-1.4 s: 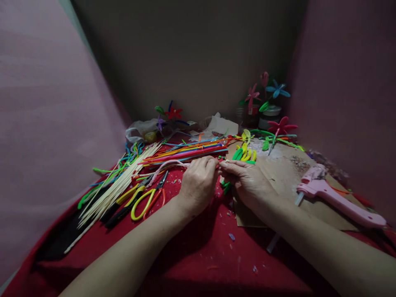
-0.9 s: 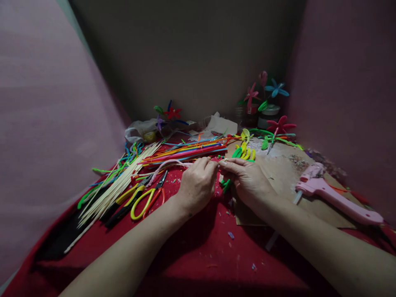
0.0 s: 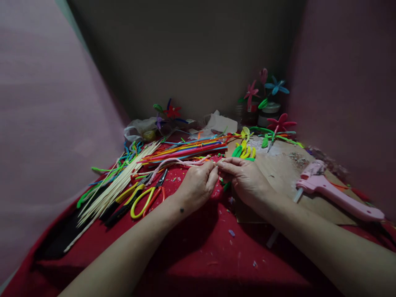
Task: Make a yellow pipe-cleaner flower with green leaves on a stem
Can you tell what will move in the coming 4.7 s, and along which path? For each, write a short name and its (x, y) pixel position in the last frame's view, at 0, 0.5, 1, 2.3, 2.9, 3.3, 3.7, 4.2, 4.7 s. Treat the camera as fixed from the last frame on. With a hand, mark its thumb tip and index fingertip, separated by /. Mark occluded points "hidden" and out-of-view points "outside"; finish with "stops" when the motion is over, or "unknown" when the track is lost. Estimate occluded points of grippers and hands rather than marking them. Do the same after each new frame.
thin stem with stamen tip: (217, 164) (216, 164) (216, 164) (207, 166) (203, 157) (198, 156) (197, 159) (203, 158) (210, 165)
small yellow tape roll: hidden hidden hidden (250, 189) (226, 177) (225, 172) (225, 174) (221, 175) hidden
left hand: (218, 169)/(216, 181) (219, 168)/(218, 180) (221, 168)/(216, 178) (210, 168)/(212, 175) (204, 160)/(215, 160) (200, 157)/(209, 161) (201, 158)/(209, 164) (207, 161)/(215, 168) (214, 166)/(217, 173)
right hand: (218, 163)/(220, 165) (221, 161)/(220, 167) (218, 165)/(219, 164) (252, 198)/(247, 173) (222, 173)/(221, 168) (218, 168)/(221, 160) (220, 173)/(215, 161) (216, 171)/(213, 175) (220, 169)/(221, 172)

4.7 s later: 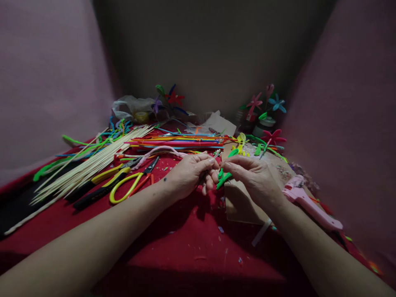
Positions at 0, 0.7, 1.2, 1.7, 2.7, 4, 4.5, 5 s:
thin stem with stamen tip: (213, 160) (220, 165) (221, 166) (223, 167) (225, 166) (226, 165) (227, 164) (227, 168)
left hand: (218, 162)/(219, 169) (225, 167)/(222, 178) (225, 168)/(223, 181) (225, 172)/(225, 184) (229, 172)/(226, 183) (225, 168)/(229, 167) (226, 166)/(229, 164) (225, 171)/(225, 174)
right hand: (226, 165)/(224, 168) (221, 166)/(220, 172) (222, 166)/(215, 165) (224, 171)/(218, 165) (226, 167)/(224, 165) (227, 163)/(224, 158) (228, 168)/(226, 158) (230, 170)/(233, 169)

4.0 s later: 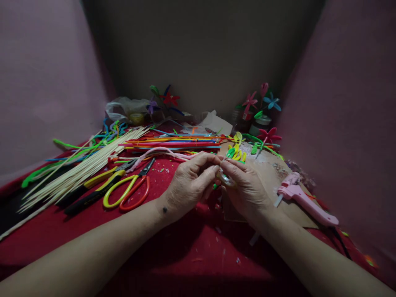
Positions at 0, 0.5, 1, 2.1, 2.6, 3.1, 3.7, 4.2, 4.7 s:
left hand: (220, 168)/(223, 167) (221, 166)/(223, 164) (220, 170)/(220, 174) (217, 170)/(223, 170) (221, 167)/(219, 180) (224, 172)/(224, 176) (218, 167)/(219, 173) (224, 167)/(215, 174) (224, 170)/(222, 179)
right hand: (222, 163)/(218, 158) (222, 167)/(221, 157) (225, 170)/(228, 168) (221, 169)/(223, 163) (221, 169)/(221, 163) (222, 167)/(225, 165) (221, 167)/(224, 163) (222, 170)/(220, 164) (223, 168)/(219, 164)

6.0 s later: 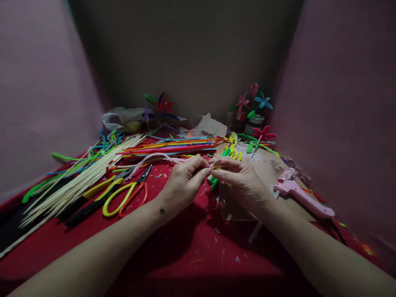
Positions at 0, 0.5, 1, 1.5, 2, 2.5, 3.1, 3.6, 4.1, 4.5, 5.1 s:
left hand: (212, 169)/(210, 177) (217, 169)/(209, 179) (216, 172)/(218, 184) (221, 175)/(216, 179) (219, 176)/(218, 189) (219, 173)/(216, 179) (217, 173)/(215, 185) (226, 180)/(227, 176) (218, 171)/(213, 185) (220, 174)/(218, 187) (217, 176)/(216, 178)
right hand: (213, 173)/(213, 168) (217, 168)/(216, 165) (219, 168)/(214, 167) (218, 166)/(217, 166) (219, 168)/(216, 167) (218, 166)/(216, 167) (218, 171)/(212, 166) (222, 166)/(220, 167) (218, 168)/(212, 165) (221, 172)/(211, 168) (222, 167)/(215, 167)

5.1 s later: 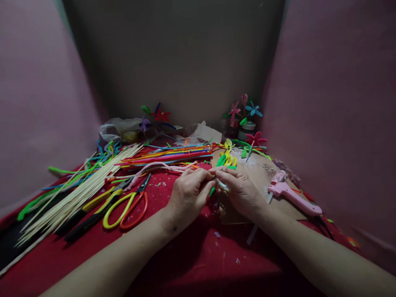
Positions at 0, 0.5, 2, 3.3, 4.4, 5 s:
thin stem with stamen tip: (215, 177) (213, 175) (214, 174) (216, 168) (211, 172) (216, 172)
left hand: (214, 182)/(214, 183) (214, 177)/(211, 189) (213, 178)/(210, 187) (216, 175)/(212, 184) (210, 178)/(210, 184) (219, 178)/(217, 194)

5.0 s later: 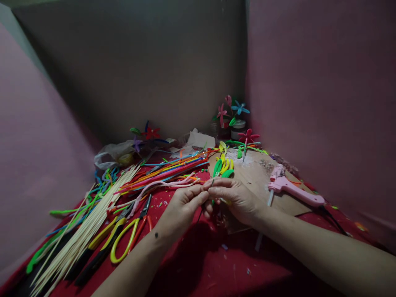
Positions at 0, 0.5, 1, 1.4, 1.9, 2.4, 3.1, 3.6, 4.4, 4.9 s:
small yellow tape roll: (223, 200) (222, 199) (220, 200) (223, 197) (222, 198) (223, 199) (220, 201) (218, 200) (221, 200) (226, 216)
left hand: (214, 192)/(215, 208) (211, 192)/(208, 203) (210, 190)/(210, 201) (214, 196)/(214, 192) (207, 191)/(207, 197) (212, 190)/(211, 197) (205, 194)/(207, 194) (209, 189)/(207, 199) (207, 195)/(207, 192) (204, 193)/(207, 198)
right hand: (210, 190)/(203, 191) (210, 189)/(207, 191) (209, 190)/(200, 185) (212, 187)/(212, 185) (210, 188)/(203, 186) (209, 191)/(204, 189) (208, 189)/(206, 191) (207, 190)/(201, 189) (211, 188)/(208, 186) (208, 195)/(203, 191)

